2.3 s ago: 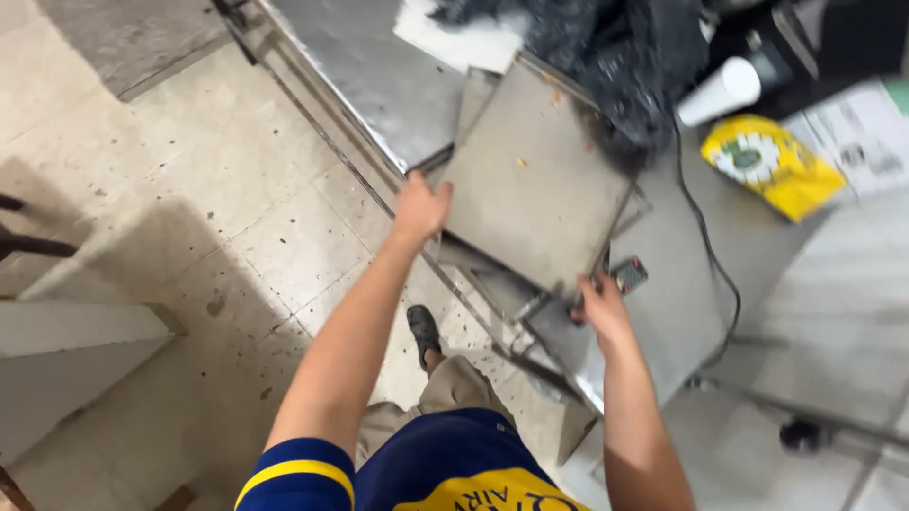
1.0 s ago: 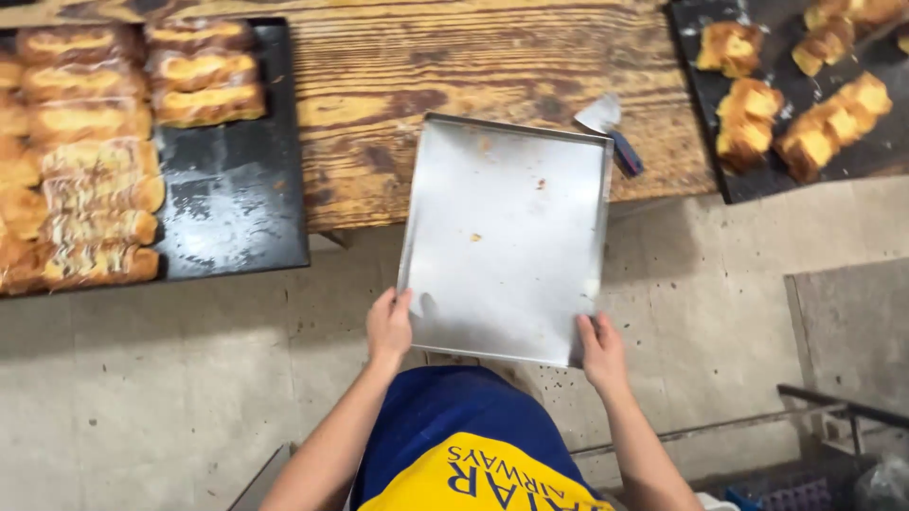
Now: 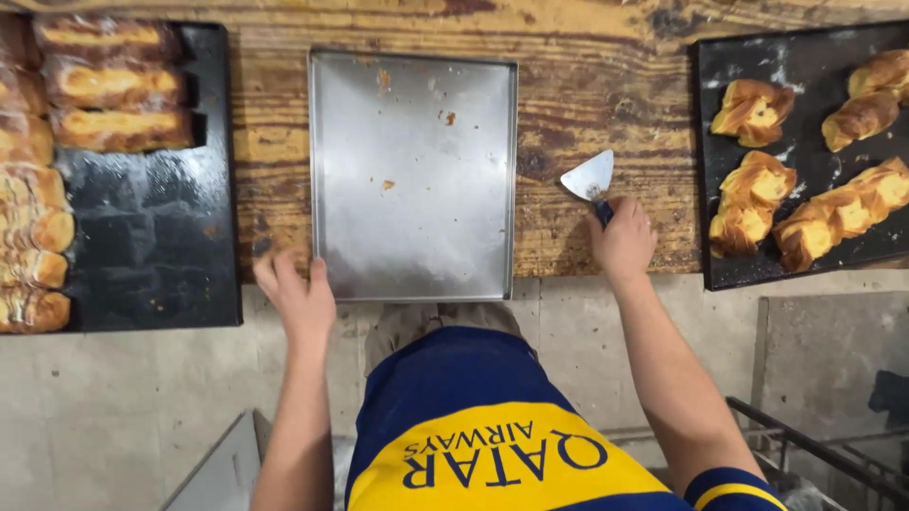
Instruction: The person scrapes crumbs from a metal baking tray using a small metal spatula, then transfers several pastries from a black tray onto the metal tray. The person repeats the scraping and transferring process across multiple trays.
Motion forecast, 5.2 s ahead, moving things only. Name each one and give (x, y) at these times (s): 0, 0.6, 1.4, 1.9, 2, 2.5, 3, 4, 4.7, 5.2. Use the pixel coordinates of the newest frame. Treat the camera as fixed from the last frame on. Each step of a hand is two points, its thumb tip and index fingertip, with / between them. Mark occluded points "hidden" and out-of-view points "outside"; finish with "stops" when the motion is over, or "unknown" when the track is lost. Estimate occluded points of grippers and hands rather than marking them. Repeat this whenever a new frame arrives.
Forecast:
small metal spatula with blue handle: (595, 193) (498, 289) (496, 88) (354, 83) (337, 83) (449, 125) (460, 164) (423, 241) (519, 227) (579, 181)
left hand: (317, 260)/(300, 252) (331, 180)/(293, 161) (340, 162)/(304, 139) (338, 160)/(306, 136) (335, 159)/(303, 136) (332, 163)/(309, 139) (327, 164)/(307, 140) (314, 163)/(292, 128) (320, 167)/(300, 137) (316, 260)/(298, 247)
right hand: (586, 221)/(616, 210) (500, 300)/(523, 306) (500, 110)/(537, 107) (367, 110)/(393, 95) (349, 108)/(376, 98) (463, 149)/(499, 145) (483, 186)/(512, 173) (441, 256)/(472, 252) (521, 245)/(549, 235) (513, 226)/(551, 206)

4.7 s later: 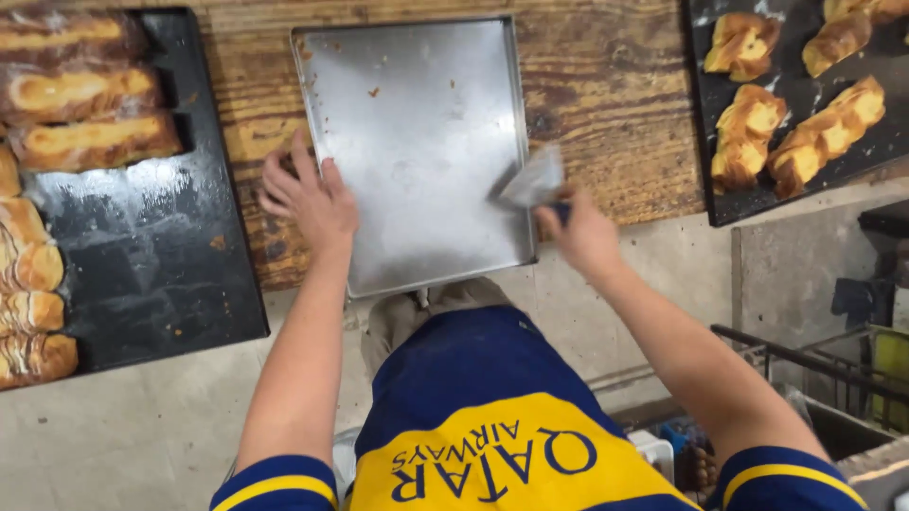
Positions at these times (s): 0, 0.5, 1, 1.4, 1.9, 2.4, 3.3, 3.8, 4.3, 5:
silver metal baking tray: (419, 156) (424, 160) (446, 163) (450, 40) (402, 109) (417, 61) (425, 171) (433, 160) (430, 163) (430, 173)
small metal spatula with blue handle: (545, 193) (603, 137) (603, 137) (603, 137) (603, 137) (590, 139) (574, 140) (579, 156) (488, 211) (474, 128)
left hand: (327, 159)/(297, 130) (334, 258)/(312, 247) (356, 230)/(348, 234) (302, 117)/(345, 90) (313, 105)/(361, 86) (307, 157)/(346, 114) (329, 300)/(367, 290) (340, 300)/(372, 300) (342, 145)/(308, 134) (356, 141)/(305, 109)
right hand: (538, 211)/(562, 197) (528, 193)/(562, 168) (548, 146)/(539, 157) (621, 133)/(586, 129) (615, 203)/(596, 165) (644, 154)/(619, 135) (565, 173)/(598, 156) (619, 145)/(635, 135) (505, 233)/(497, 207) (470, 132)/(499, 133)

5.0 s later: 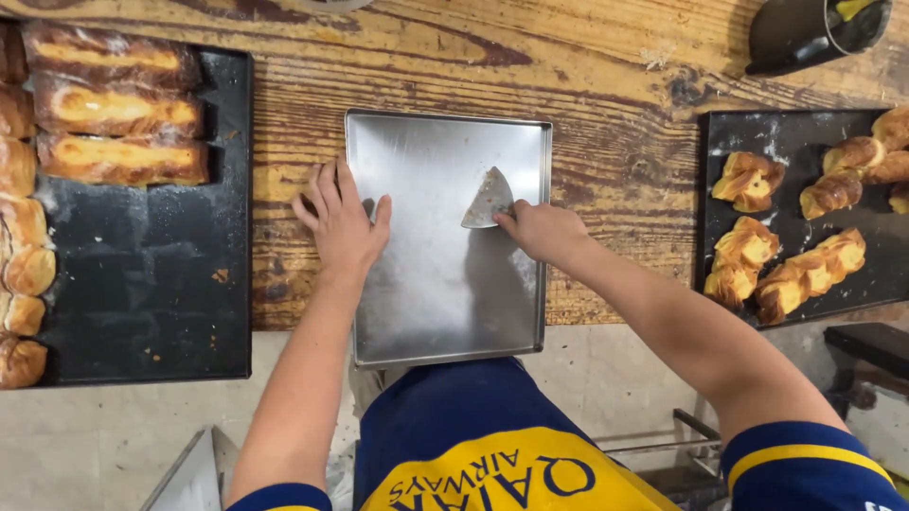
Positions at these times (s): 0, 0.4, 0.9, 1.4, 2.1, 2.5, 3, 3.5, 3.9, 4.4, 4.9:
silver metal baking tray: (447, 238) (449, 240) (449, 240) (459, 231) (524, 210) (542, 210) (451, 265) stops
small metal spatula with blue handle: (500, 210) (394, 162) (631, 260) (615, 249) (615, 249) (615, 249) (615, 249) (617, 247) (626, 223) (437, 268) (235, 353)
left hand: (385, 200)/(343, 162) (385, 201)/(342, 160) (370, 197)/(336, 168) (387, 329)/(347, 303) (338, 326)/(348, 291) (329, 314)/(350, 271) (299, 353)/(343, 347) (321, 329)/(335, 329) (296, 393)/(291, 387) (241, 445)/(248, 447) (92, 453)/(109, 448)
right hand: (497, 217)/(522, 219) (396, 172)/(419, 169) (621, 271)/(640, 273) (553, 254)/(567, 250) (631, 309)/(617, 333) (647, 303)/(626, 315) (546, 286)/(540, 281) (592, 277)/(629, 272) (617, 252)/(634, 257) (449, 296)/(452, 298) (239, 389)/(261, 366)

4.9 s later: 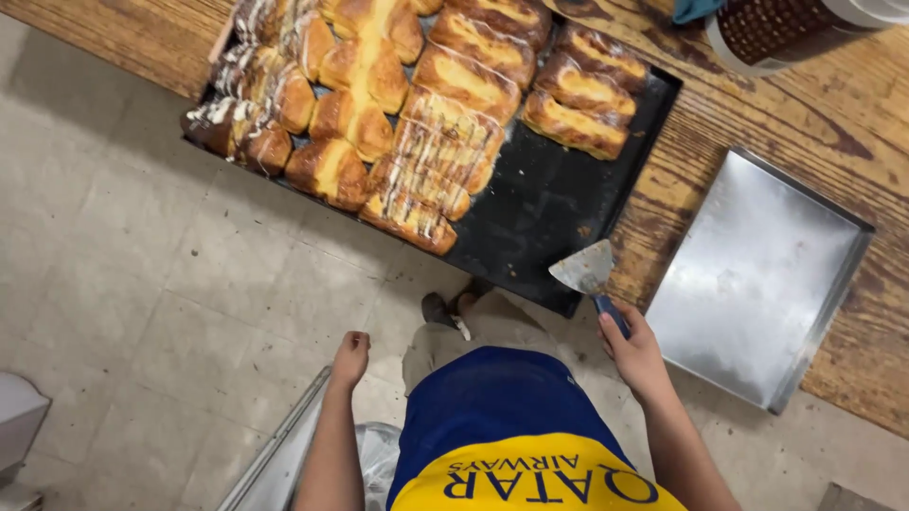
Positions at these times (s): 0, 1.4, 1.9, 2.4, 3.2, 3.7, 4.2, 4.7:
small metal spatula with blue handle: (595, 288) (215, 207) (178, 192) (154, 159) (185, 149) (226, 165) (243, 166) (248, 169)
dark chocolate-drizzled pastry pair: (253, 111) (253, 111) (249, 107) (252, 108) (256, 107) (257, 112) (259, 115) (271, 121)
left hand: (363, 332)/(362, 335) (171, 128)/(172, 100) (179, 120)/(179, 78) (179, 117)/(188, 73) (183, 96)/(193, 61) (174, 98)/(179, 80) (171, 84)/(181, 71) (213, 40)/(228, 63)
right hand: (603, 315)/(604, 307) (224, 236)/(233, 238) (191, 219)/(196, 219) (139, 160)/(172, 180) (164, 157)/(177, 169) (213, 169)/(242, 184) (246, 166)/(248, 165) (258, 170)/(258, 167)

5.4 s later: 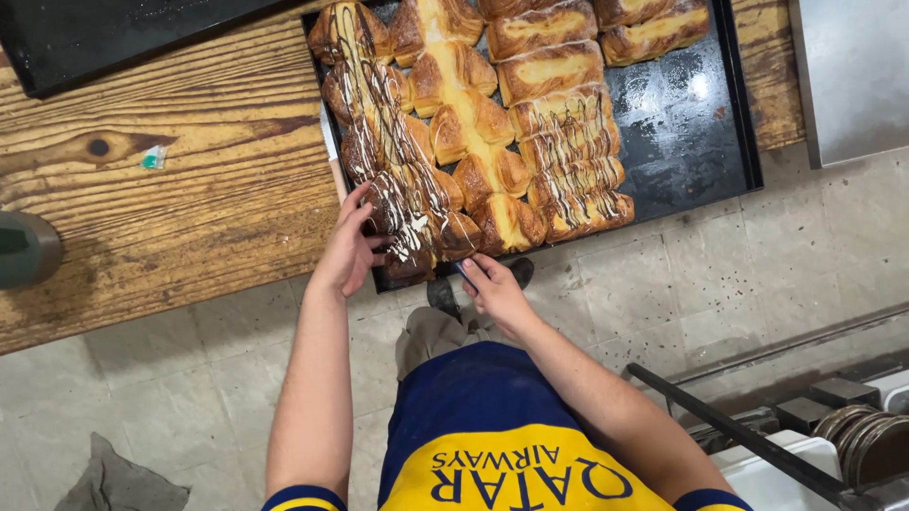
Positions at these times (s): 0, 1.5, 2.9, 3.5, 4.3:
small metal spatula with blue handle: (459, 265) (789, 178) outside outside outside
dark chocolate-drizzled pastry pair: (419, 220) (788, 106) outside stops
left hand: (367, 204)/(368, 184) (761, 72)/(753, 47) (883, 128)/(899, 29) outside (901, 104)/(897, 58)
right hand: (467, 261)/(460, 259) (802, 177)/(794, 181) outside outside outside

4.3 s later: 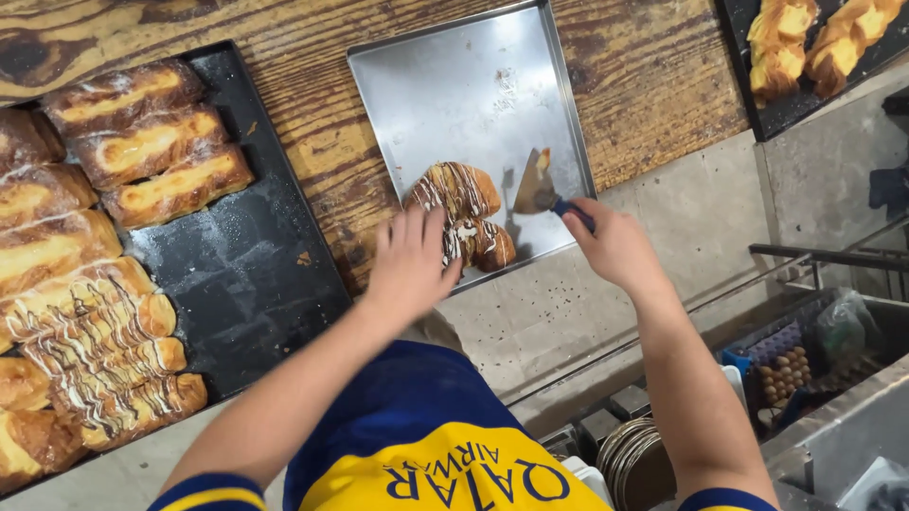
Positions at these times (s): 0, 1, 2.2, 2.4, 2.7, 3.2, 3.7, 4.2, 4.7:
small metal spatula with blue handle: (550, 200) (562, 198) outside outside outside outside outside (18, 473) (397, 261)
dark chocolate-drizzled pastry pair: (459, 216) (458, 231) (468, 233) stops
golden chocolate-drizzled pastry pair: outside outside outside outside outside outside outside outside (359, 195)
left hand: (456, 258)/(442, 207) (443, 285)/(421, 224) outside outside outside outside outside outside (293, 125)/(304, 135)
right hand: (566, 216)/(571, 205) (576, 219)/(581, 205) outside outside outside outside outside (14, 489)/(11, 476) (391, 265)/(396, 258)

